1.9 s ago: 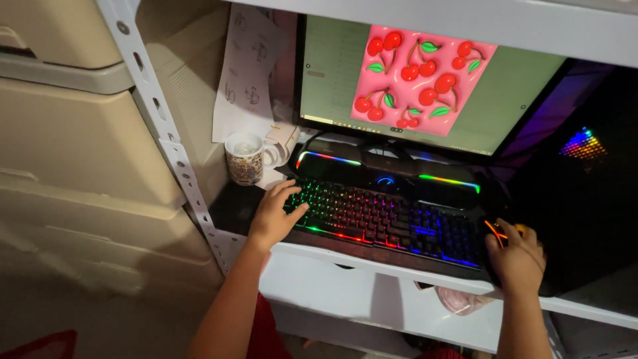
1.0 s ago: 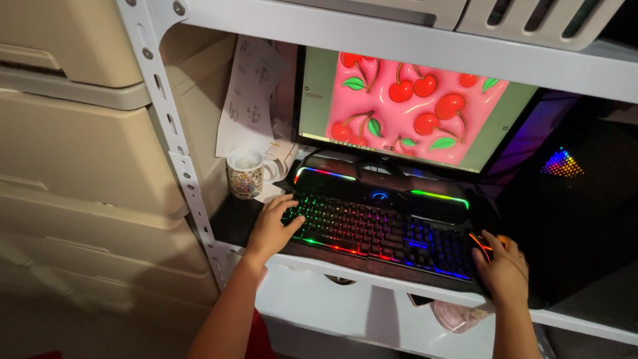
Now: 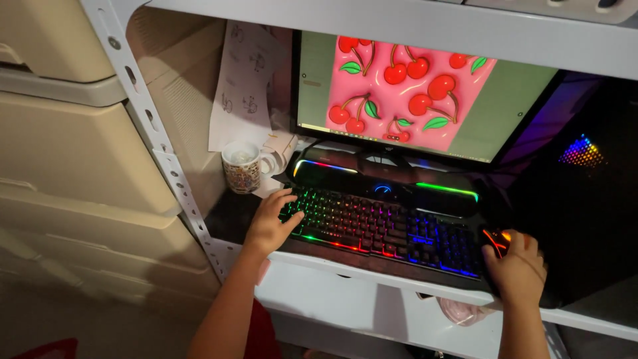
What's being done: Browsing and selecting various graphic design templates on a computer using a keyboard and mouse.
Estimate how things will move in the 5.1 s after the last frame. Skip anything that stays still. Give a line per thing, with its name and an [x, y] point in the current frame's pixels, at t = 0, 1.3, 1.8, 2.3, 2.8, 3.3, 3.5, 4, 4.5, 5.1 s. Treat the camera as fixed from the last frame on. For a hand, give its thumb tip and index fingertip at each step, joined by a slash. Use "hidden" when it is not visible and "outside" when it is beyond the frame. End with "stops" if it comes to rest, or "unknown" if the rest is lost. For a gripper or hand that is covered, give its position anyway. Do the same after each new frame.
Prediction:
right hand: [486, 249]/[507, 233] [486, 245]/[500, 226] [485, 245]/[502, 225] [486, 246]/[501, 226] [487, 246]/[500, 228] [484, 248]/[494, 227] [484, 248]/[493, 228] [484, 248]/[492, 228] [484, 248]/[497, 227] [483, 247]/[491, 227]

